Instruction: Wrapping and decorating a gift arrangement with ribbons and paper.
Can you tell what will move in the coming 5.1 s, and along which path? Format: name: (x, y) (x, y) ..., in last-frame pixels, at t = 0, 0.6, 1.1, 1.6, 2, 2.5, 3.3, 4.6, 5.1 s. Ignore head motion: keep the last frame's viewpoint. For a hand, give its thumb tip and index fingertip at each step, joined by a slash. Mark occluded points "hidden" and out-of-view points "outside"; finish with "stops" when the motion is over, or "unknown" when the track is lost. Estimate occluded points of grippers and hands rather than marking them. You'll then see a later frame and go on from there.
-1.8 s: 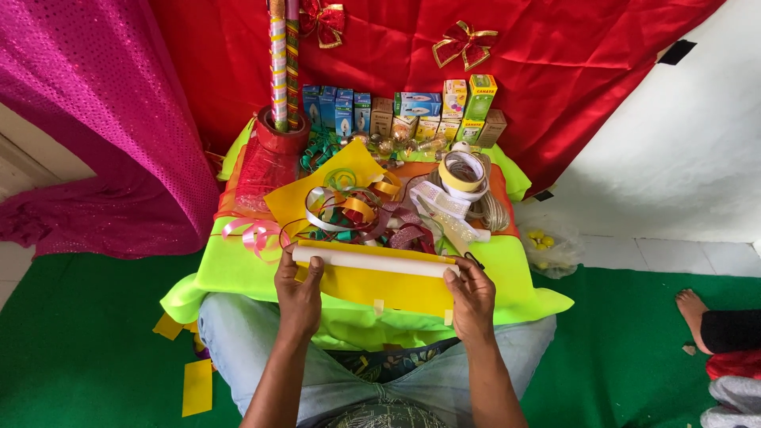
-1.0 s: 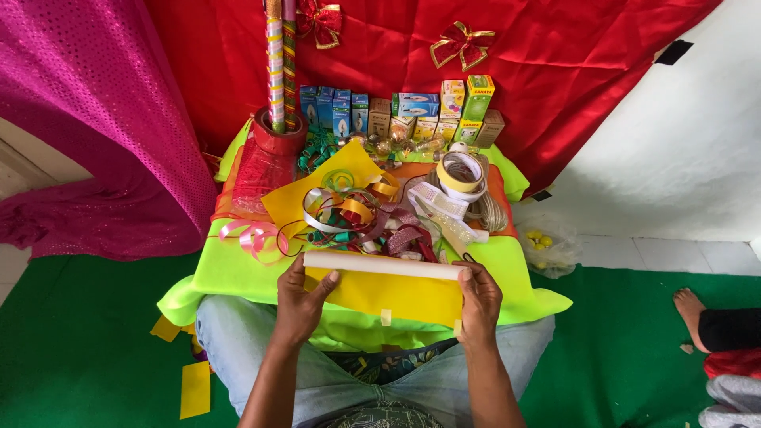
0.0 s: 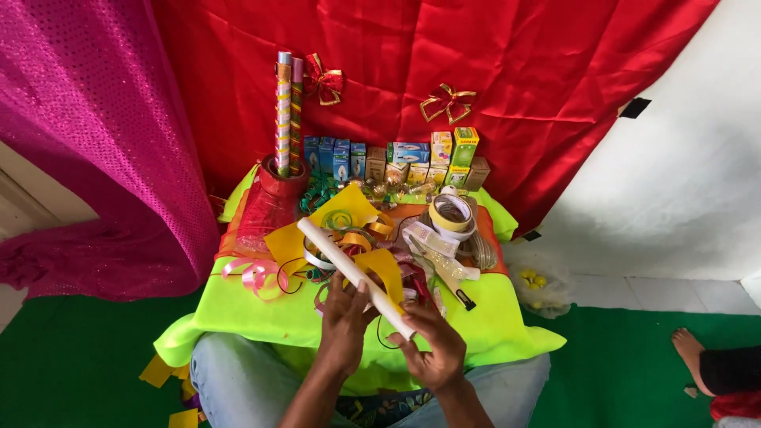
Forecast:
white paper tube: (357, 278) (352, 245) (355, 291) (359, 300) (354, 308) (403, 264) (392, 292) (341, 263) (329, 277)
yellow wrapping paper sheet: (379, 271) (408, 247) (383, 264) (396, 260) (401, 271) (398, 297) (400, 277) (350, 247) (333, 257)
left hand: (365, 283)/(366, 278) (392, 253)/(366, 230) (376, 278)/(359, 281) (376, 295)/(386, 286) (388, 313)/(395, 293) (391, 314)/(393, 306) (399, 309)/(403, 313) (374, 283)/(376, 285) (372, 289)/(366, 297)
right hand: (392, 336)/(406, 318) (398, 318)/(405, 306) (393, 337)/(400, 314) (416, 336)/(416, 315) (431, 326)/(423, 312) (442, 322)/(450, 311) (407, 344)/(418, 330) (422, 291)/(416, 290) (396, 319)/(417, 291)

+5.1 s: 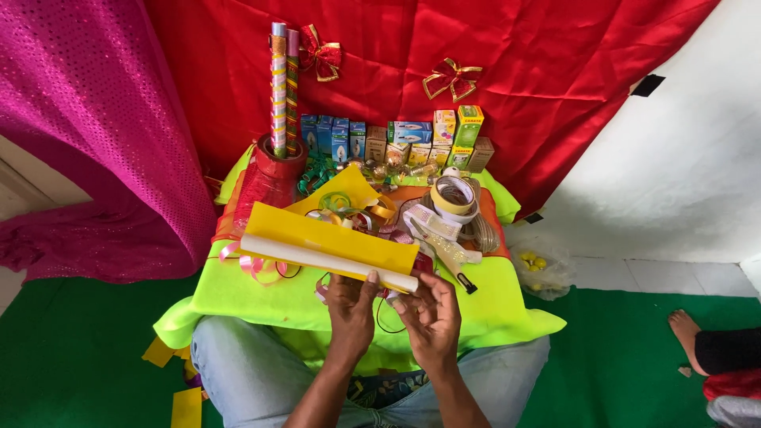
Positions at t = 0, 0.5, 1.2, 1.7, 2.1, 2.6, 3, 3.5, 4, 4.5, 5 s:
yellow wrapping paper sheet: (333, 243) (342, 250) (343, 254) (342, 262) (338, 261) (344, 272) (352, 274) (349, 276) (346, 276) (345, 277) (342, 271)
left hand: (374, 276)/(367, 284) (386, 283)/(375, 264) (381, 279)/(376, 269) (343, 257)/(342, 252) (339, 258)/(337, 252) (350, 263)/(352, 262) (368, 274)/(363, 261) (364, 278)/(358, 275) (365, 279)/(357, 267) (374, 284)/(373, 275) (377, 285)/(369, 272)
right hand: (398, 306)/(419, 278) (409, 302)/(417, 295) (417, 298)/(413, 287) (416, 299)/(412, 297) (412, 303)/(415, 280) (405, 302)/(403, 289) (412, 300)/(410, 291) (416, 308)/(407, 293) (421, 302)/(415, 278) (384, 295)/(380, 278) (386, 287)/(383, 282)

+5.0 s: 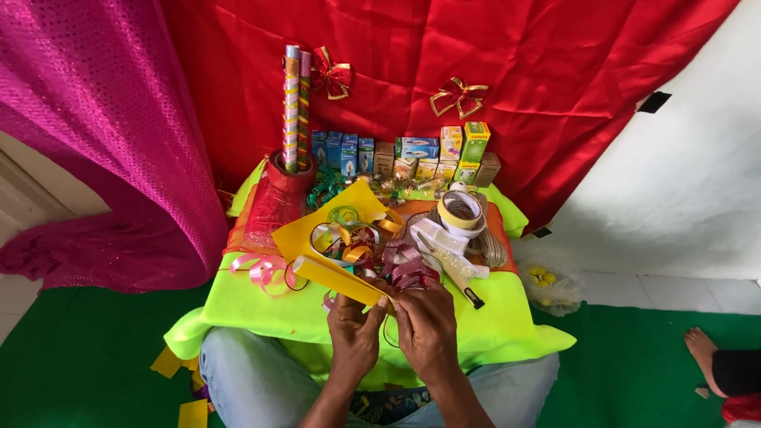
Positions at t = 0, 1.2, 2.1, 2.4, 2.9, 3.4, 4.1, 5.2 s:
yellow wrapping paper sheet: (351, 284) (348, 291) (340, 265) (342, 263) (350, 263) (340, 272) (333, 278) (342, 273)
left hand: (386, 299)/(378, 286) (383, 313)/(376, 298) (338, 270)/(340, 247) (340, 272)/(338, 239) (401, 304)/(378, 272) (394, 309)/(353, 259) (397, 315)/(355, 263) (400, 310)/(367, 272)
right hand: (394, 301)/(392, 296) (387, 317)/(380, 308) (426, 315)/(419, 295) (409, 326)/(408, 297) (404, 328)/(410, 303) (408, 331)/(408, 310) (414, 323)/(413, 310) (421, 330)/(414, 321)

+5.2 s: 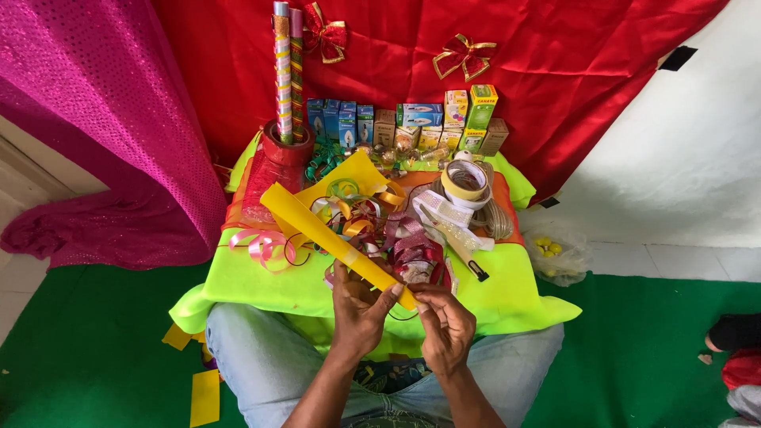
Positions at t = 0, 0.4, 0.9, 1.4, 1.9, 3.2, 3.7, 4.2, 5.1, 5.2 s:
yellow wrapping paper sheet: (340, 248) (331, 251) (335, 245) (336, 237) (349, 236) (382, 252) (376, 254) (381, 250) (354, 249) (353, 251)
left hand: (401, 285)/(365, 247) (398, 286)/(367, 251) (395, 281)/(363, 238) (399, 270)/(364, 251) (399, 271)/(376, 255) (358, 236)/(365, 209) (357, 219)/(355, 220) (355, 215)/(348, 216) (335, 244)/(347, 254) (334, 252)/(341, 253)
right hand: (422, 305)/(415, 296) (407, 311)/(407, 288) (416, 302)/(412, 295) (396, 305)/(403, 301) (399, 301)/(408, 291) (388, 313)/(382, 290) (386, 311)/(383, 287) (402, 301)/(392, 286) (412, 262)/(411, 253) (415, 263)/(413, 255)

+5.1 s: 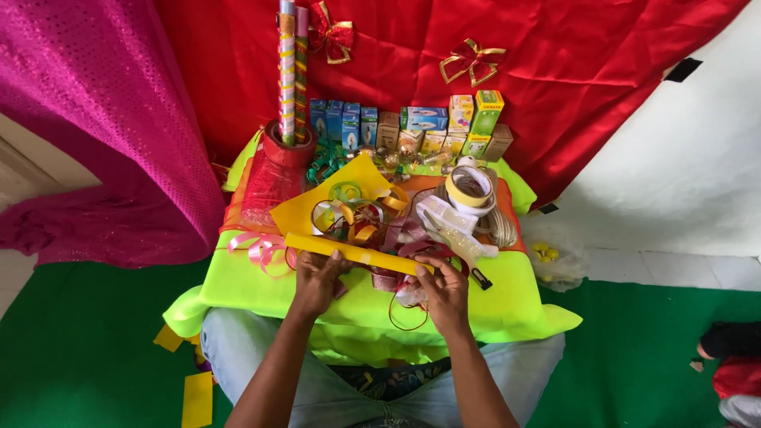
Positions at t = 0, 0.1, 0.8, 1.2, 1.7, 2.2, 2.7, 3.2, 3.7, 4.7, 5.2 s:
yellow wrapping paper sheet: (359, 254) (357, 256) (339, 271) (328, 280) (326, 288) (322, 283) (324, 284) (318, 284) (347, 280) (316, 246) (300, 198)
sheer mauve ribbon: (415, 238) (415, 238) (415, 238) (399, 235) (395, 243) (451, 202) (444, 181) (443, 197) (449, 227) (400, 244) (398, 225)
left hand: (340, 249)/(351, 259) (338, 256)/(345, 258) (300, 256)/(319, 246) (292, 257)/(321, 246) (285, 259)/(317, 248) (293, 250)/(322, 246) (299, 246)/(325, 247) (299, 242)/(324, 245) (367, 248)/(364, 261) (341, 236)/(348, 235) (331, 167)/(330, 168)
right hand: (418, 269)/(417, 259) (421, 270)/(418, 261) (413, 262)/(412, 254) (385, 255)/(371, 247) (415, 233)/(413, 231) (495, 180)/(472, 168) (506, 171)/(463, 143) (478, 182)/(451, 169) (449, 202)/(449, 196) (433, 226)/(434, 228) (427, 231)/(426, 216)

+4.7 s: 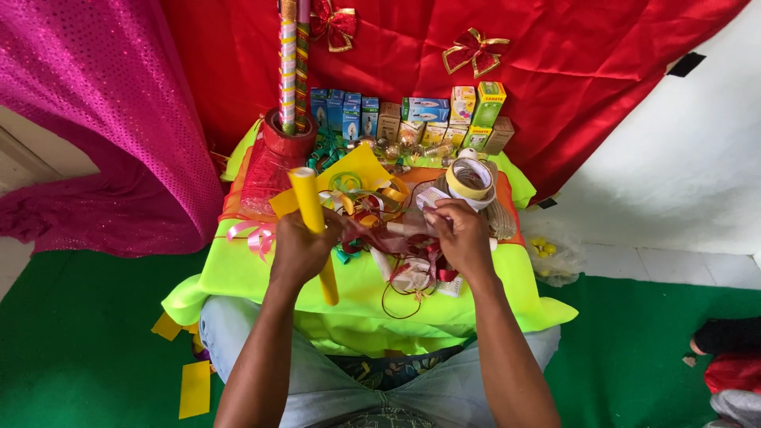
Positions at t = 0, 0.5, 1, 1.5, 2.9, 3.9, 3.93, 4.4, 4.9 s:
yellow wrapping paper sheet: (315, 235) (299, 186) (317, 191) (374, 258) (380, 282) (371, 272) (371, 272) (369, 278) (381, 289)
sheer mauve ribbon: (398, 235) (397, 216) (427, 211) (419, 221) (410, 205) (398, 233) (397, 233) (420, 212) (434, 206)
left hand: (340, 226)/(347, 225) (330, 155)/(329, 156) (335, 160)/(331, 155) (397, 221)/(398, 212) (392, 239)/(398, 235) (385, 237)/(387, 227) (383, 236)/(385, 227) (380, 239)/(382, 231) (393, 246)/(397, 239)
right hand: (432, 217)/(433, 220) (426, 222)/(425, 208) (454, 189)/(454, 180) (447, 192)/(446, 164) (440, 181)/(428, 178) (416, 235)/(402, 227) (418, 231)/(406, 223) (454, 197)/(450, 187) (465, 191)/(461, 182)

